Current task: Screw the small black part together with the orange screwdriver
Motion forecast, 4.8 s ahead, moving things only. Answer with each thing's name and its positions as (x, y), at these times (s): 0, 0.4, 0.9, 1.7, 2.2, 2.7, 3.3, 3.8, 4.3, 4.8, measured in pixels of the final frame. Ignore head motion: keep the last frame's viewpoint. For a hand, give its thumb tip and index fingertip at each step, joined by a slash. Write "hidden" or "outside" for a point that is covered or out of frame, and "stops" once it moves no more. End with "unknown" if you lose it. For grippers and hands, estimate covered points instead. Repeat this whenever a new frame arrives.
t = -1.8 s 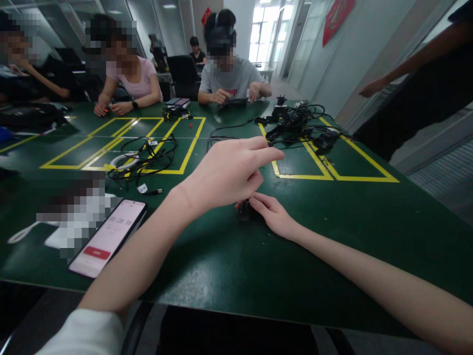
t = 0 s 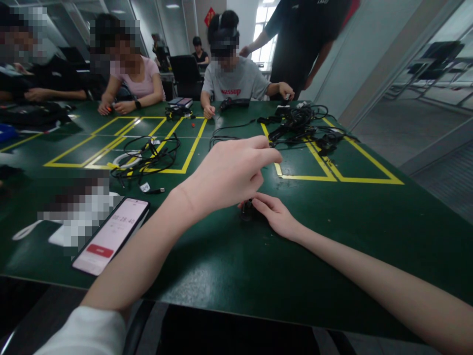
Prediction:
right hand: (248, 199)/(240, 207) (245, 213)/(240, 209) (245, 218)/(239, 207) stops

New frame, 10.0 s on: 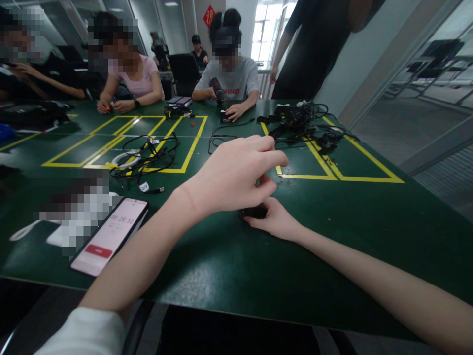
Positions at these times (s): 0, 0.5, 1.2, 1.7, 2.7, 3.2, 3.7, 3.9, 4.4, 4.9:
left hand: (265, 174)/(279, 170) (262, 170)/(278, 169) (265, 169)/(278, 166) (269, 167)/(276, 167) (264, 166)/(282, 163) (263, 165)/(279, 164) (262, 166)/(279, 163) (267, 166)/(277, 167) stops

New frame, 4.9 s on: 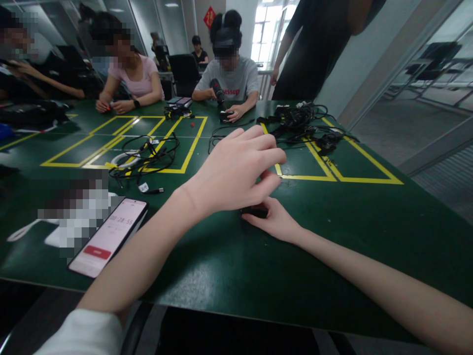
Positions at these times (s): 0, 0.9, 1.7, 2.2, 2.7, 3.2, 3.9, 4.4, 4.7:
left hand: (268, 168)/(276, 168) (265, 163)/(280, 162) (260, 167)/(280, 157) (257, 168)/(294, 144) (256, 172)/(290, 144) (256, 166)/(297, 132) (257, 170)/(276, 162) (254, 167)/(275, 162) (258, 170)/(272, 166)

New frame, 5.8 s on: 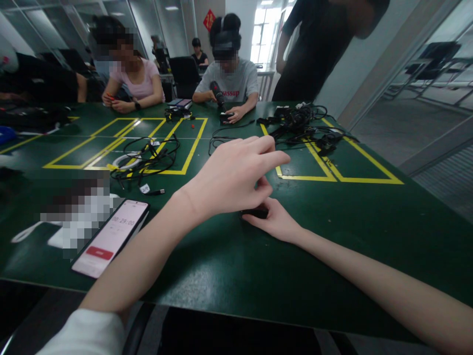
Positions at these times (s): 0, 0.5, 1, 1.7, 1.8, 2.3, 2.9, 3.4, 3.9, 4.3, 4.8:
left hand: (261, 174)/(281, 166) (259, 172)/(278, 164) (258, 173)/(280, 167) (283, 170)/(275, 188) (280, 164)/(273, 192) (273, 157)/(265, 184) (261, 168)/(255, 177) (258, 154)/(267, 169) (258, 167)/(264, 175) (260, 153)/(260, 162) (260, 154)/(255, 172)

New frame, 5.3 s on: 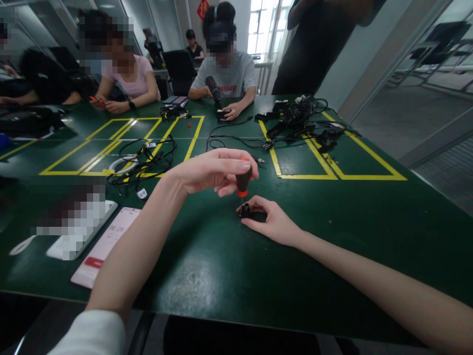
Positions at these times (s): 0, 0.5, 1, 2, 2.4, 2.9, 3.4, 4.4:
left hand: (256, 169)/(252, 178) (256, 164)/(261, 166) (256, 156)/(259, 171) (254, 159)/(257, 176) (258, 169)/(264, 175) (257, 171)/(264, 176) (254, 152)/(252, 180) (259, 167)/(261, 174)

